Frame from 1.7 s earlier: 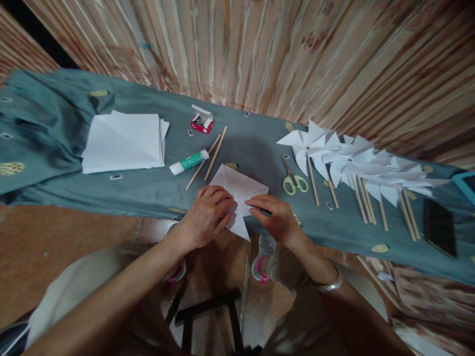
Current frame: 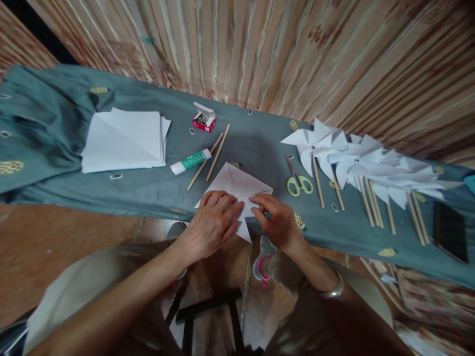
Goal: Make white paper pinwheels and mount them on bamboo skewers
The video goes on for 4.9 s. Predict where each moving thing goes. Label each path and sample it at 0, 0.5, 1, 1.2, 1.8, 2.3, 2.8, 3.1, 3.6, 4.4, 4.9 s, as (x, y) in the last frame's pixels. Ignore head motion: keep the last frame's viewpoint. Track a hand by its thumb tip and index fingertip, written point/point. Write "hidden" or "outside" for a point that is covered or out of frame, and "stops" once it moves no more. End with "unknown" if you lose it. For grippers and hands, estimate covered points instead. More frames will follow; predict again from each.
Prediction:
white paper pinwheel: (242, 200) (242, 200) (242, 199) (242, 199) (241, 199) (241, 199) (241, 199) (240, 199) (238, 199) (251, 195) (253, 194)
left hand: (238, 221)/(246, 207) (237, 221)/(244, 195) (237, 221)/(244, 203) (237, 222)/(244, 206) (238, 219)/(244, 205) (239, 218)/(243, 206) (239, 210)/(242, 207) (235, 202)/(240, 188) (225, 216)/(223, 197) (236, 192)/(232, 164) (239, 204)/(248, 197)
right hand: (254, 208)/(247, 201) (251, 207)/(246, 204) (249, 207)/(247, 204) (249, 207)/(247, 204) (249, 207)/(247, 204) (249, 207)/(246, 204) (247, 207)/(246, 204) (248, 208)/(246, 204) (265, 189)/(261, 180) (274, 216)/(263, 209) (272, 213)/(263, 207)

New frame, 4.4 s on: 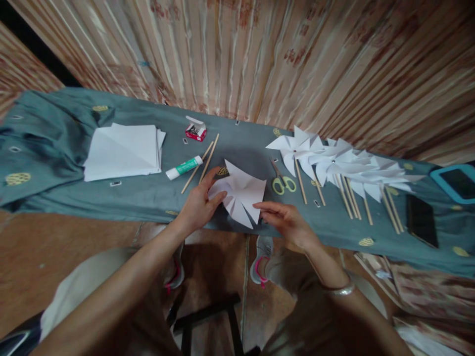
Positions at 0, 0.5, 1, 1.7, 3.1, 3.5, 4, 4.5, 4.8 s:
left hand: (225, 192)/(221, 168) (228, 203)/(237, 197) (221, 207)/(228, 197) (218, 207)/(224, 203) (224, 218)/(238, 204) (226, 224)/(240, 217) (229, 228)/(244, 215) (228, 231)/(243, 216) (228, 232)/(243, 218)
right hand: (260, 213)/(251, 207) (259, 210)/(251, 206) (260, 210)/(254, 204) (234, 229)/(230, 210) (252, 228)/(244, 213) (255, 219)/(244, 216) (251, 206)/(247, 205) (246, 204)/(245, 199) (245, 203)/(245, 199)

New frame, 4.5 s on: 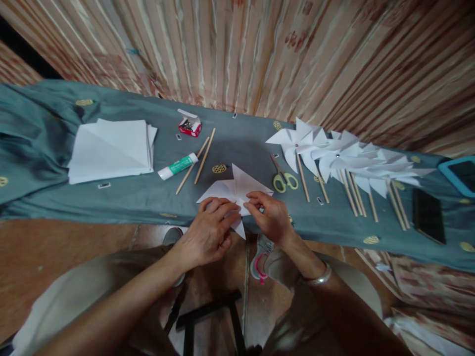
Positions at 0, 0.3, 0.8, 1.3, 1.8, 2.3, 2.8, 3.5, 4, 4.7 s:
white paper pinwheel: (238, 198) (238, 197) (238, 197) (238, 197) (239, 196) (241, 196) (240, 197) (231, 197) (235, 186) (236, 191)
left hand: (226, 234)/(243, 217) (227, 234)/(242, 219) (228, 231)/(243, 207) (233, 222)/(243, 196) (235, 216)/(241, 191) (237, 209)/(244, 187) (237, 197)/(243, 180) (203, 196)/(206, 177) (210, 193)/(204, 169) (222, 204)/(234, 186)
right hand: (245, 204)/(244, 198) (244, 203)/(244, 199) (245, 202)/(244, 201) (245, 201)/(243, 201) (244, 201)/(244, 203) (246, 211)/(240, 209) (258, 191)/(255, 175) (254, 191)/(251, 178) (262, 199)/(256, 191) (254, 210)/(249, 202)

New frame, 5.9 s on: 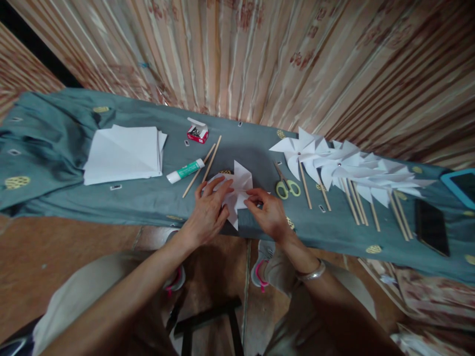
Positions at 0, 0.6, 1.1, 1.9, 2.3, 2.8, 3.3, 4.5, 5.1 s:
left hand: (225, 206)/(235, 184) (228, 205)/(238, 182) (231, 206)/(242, 185) (236, 204)/(246, 183) (237, 198)/(243, 183) (236, 196)/(242, 180) (226, 187)/(236, 180) (204, 181)/(184, 154) (205, 183)/(186, 155)
right hand: (246, 201)/(244, 194) (246, 200)/(243, 194) (246, 199)/(243, 194) (247, 199)/(243, 195) (246, 199)/(243, 193) (258, 187)/(251, 185) (268, 179)/(263, 174) (192, 133)/(198, 131) (194, 136)/(198, 129)

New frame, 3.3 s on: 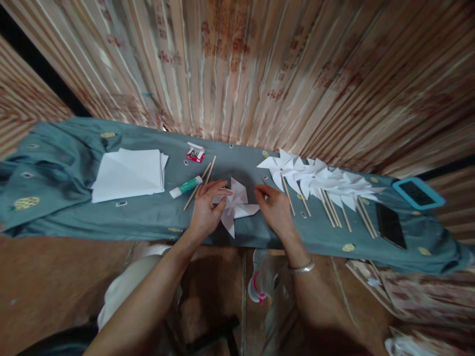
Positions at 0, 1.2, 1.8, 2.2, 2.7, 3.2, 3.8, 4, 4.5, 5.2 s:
small metal thumbtack: hidden hidden hidden hidden hidden hidden (195, 154) (199, 170) (223, 195) (243, 214)
left hand: (223, 199)/(231, 193) (205, 194)/(187, 173) (207, 196)/(190, 174) (205, 195)/(189, 174) (207, 195)/(191, 174) (207, 194)/(193, 174) (196, 185)/(187, 171) (193, 180)/(191, 170) (224, 197)/(224, 195) (248, 217)/(248, 221)
right hand: (257, 191)/(252, 187) (191, 154)/(196, 153) (193, 157)/(196, 151) (194, 156)/(197, 152) (189, 155)/(195, 153) (188, 155)/(194, 151) (196, 154)/(195, 160) (197, 166)/(198, 174) (224, 197)/(223, 201) (246, 221)/(243, 214)

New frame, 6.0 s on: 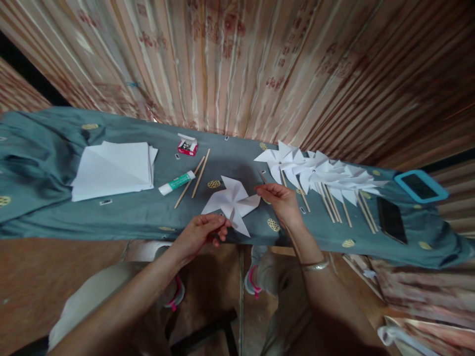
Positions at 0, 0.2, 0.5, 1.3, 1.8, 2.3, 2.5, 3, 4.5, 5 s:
white paper pinwheel: (233, 204) (233, 203) (233, 203) (228, 189) (232, 188) stops
small metal thumbtack: (257, 189) (248, 193) (243, 192) (241, 191) (234, 198) stops
left hand: (230, 219)/(231, 226) (220, 226)/(222, 222) (216, 221)/(220, 214) (233, 198)/(232, 194) (235, 198)/(234, 193) (235, 200)/(235, 196) (235, 201)/(236, 197) (239, 201)/(237, 199) (235, 203)/(233, 203) (234, 202)/(233, 201)
right hand: (256, 189)/(256, 189) (247, 193)/(248, 193) (242, 193)/(243, 192) (242, 192)/(243, 191) (238, 200)/(235, 201) stops

